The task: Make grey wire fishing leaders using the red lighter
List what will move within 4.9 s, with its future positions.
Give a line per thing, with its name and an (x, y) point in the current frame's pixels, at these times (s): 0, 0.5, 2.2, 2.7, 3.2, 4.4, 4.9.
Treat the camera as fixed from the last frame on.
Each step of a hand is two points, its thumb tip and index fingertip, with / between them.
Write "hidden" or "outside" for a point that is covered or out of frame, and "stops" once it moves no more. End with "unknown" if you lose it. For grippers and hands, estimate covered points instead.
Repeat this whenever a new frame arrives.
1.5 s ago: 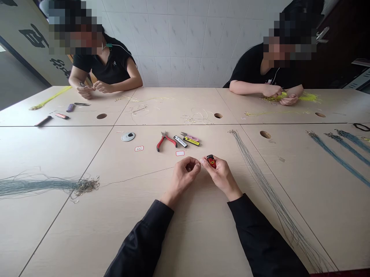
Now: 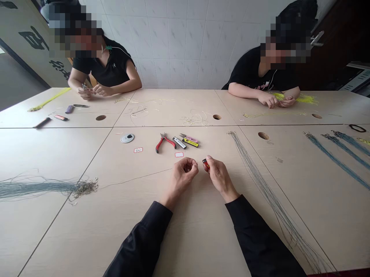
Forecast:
red lighter: (206, 165) (208, 161) hidden hidden hidden outside outside
single grey wire leader: (138, 177) (138, 177) (278, 186) (301, 190) (282, 121) (242, 186) (243, 201)
left hand: (198, 165)/(197, 168) (198, 164)/(195, 166) (177, 154)/(172, 161) (178, 153)/(179, 157) stops
right hand: (208, 156)/(207, 171) (200, 160)/(197, 163) unknown

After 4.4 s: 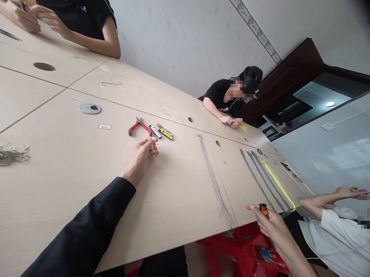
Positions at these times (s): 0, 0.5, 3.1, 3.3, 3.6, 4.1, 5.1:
red lighter: (264, 211) (253, 229) hidden hidden hidden (194, 187) (180, 155)
single grey wire leader: (202, 174) (201, 185) (138, 191) (135, 197) (132, 215) (130, 210) (65, 169)
left hand: (159, 139)/(157, 142) (159, 139)/(157, 143) outside outside outside outside (170, 151)/(169, 153)
right hand: (250, 206)/(248, 209) (243, 224)/(249, 235) unknown

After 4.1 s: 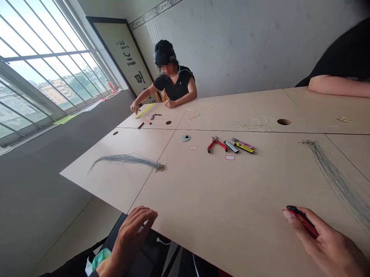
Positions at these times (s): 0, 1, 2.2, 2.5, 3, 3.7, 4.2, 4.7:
red lighter: (303, 221) (265, 169) (266, 171) stops
single grey wire leader: (214, 212) (178, 171) stops
left hand: (154, 218)/(159, 215) (249, 163)/(250, 166) (250, 166)/(249, 170) stops
right hand: (285, 212)/(288, 217) (253, 165)/(250, 167) (255, 167)/(261, 176) (257, 166)/(259, 174) (255, 166)/(255, 171) stops

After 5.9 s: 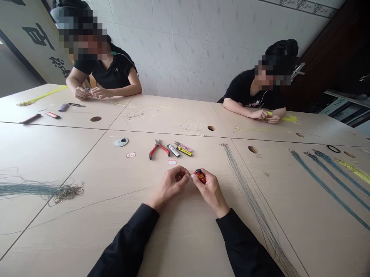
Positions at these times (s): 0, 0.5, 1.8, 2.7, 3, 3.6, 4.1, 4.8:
red lighter: (201, 176) (201, 176) (201, 175) (201, 174) (197, 179) stops
right hand: (193, 174)/(192, 178) (192, 174)/(192, 177) (193, 173)/(192, 177) (194, 172)/(194, 179) (198, 170)/(200, 185) stops

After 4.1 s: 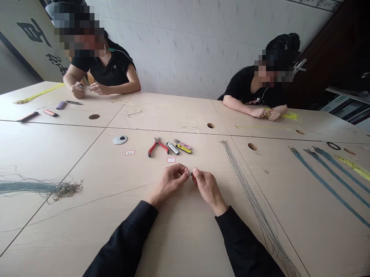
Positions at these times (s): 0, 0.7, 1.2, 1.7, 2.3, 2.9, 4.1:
left hand: (189, 172)/(188, 175) (189, 172)/(187, 176) (185, 175)/(184, 176) (188, 175)/(186, 177) (187, 176)/(187, 178) (182, 176)/(181, 178) (186, 175)/(184, 178)
right hand: (194, 168)/(199, 183) (196, 167)/(200, 183) (195, 167)/(199, 184) (192, 169)/(198, 185) (194, 170)/(198, 184) (195, 168)/(200, 184) (189, 173)/(191, 180)

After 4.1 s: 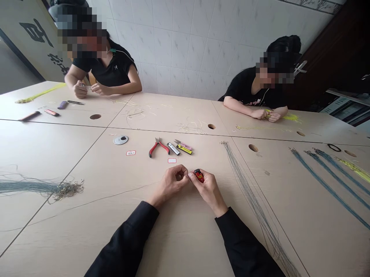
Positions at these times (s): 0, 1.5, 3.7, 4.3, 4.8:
red lighter: (199, 175) (200, 174) (329, 138) (234, 136) (227, 148)
single grey wire leader: (98, 199) (97, 200) (328, 211) (258, 197) hidden
right hand: (190, 174)/(191, 181) (192, 172)/(193, 179) (306, 135)/(321, 147) (230, 139)/(233, 142) (219, 150)/(222, 152)

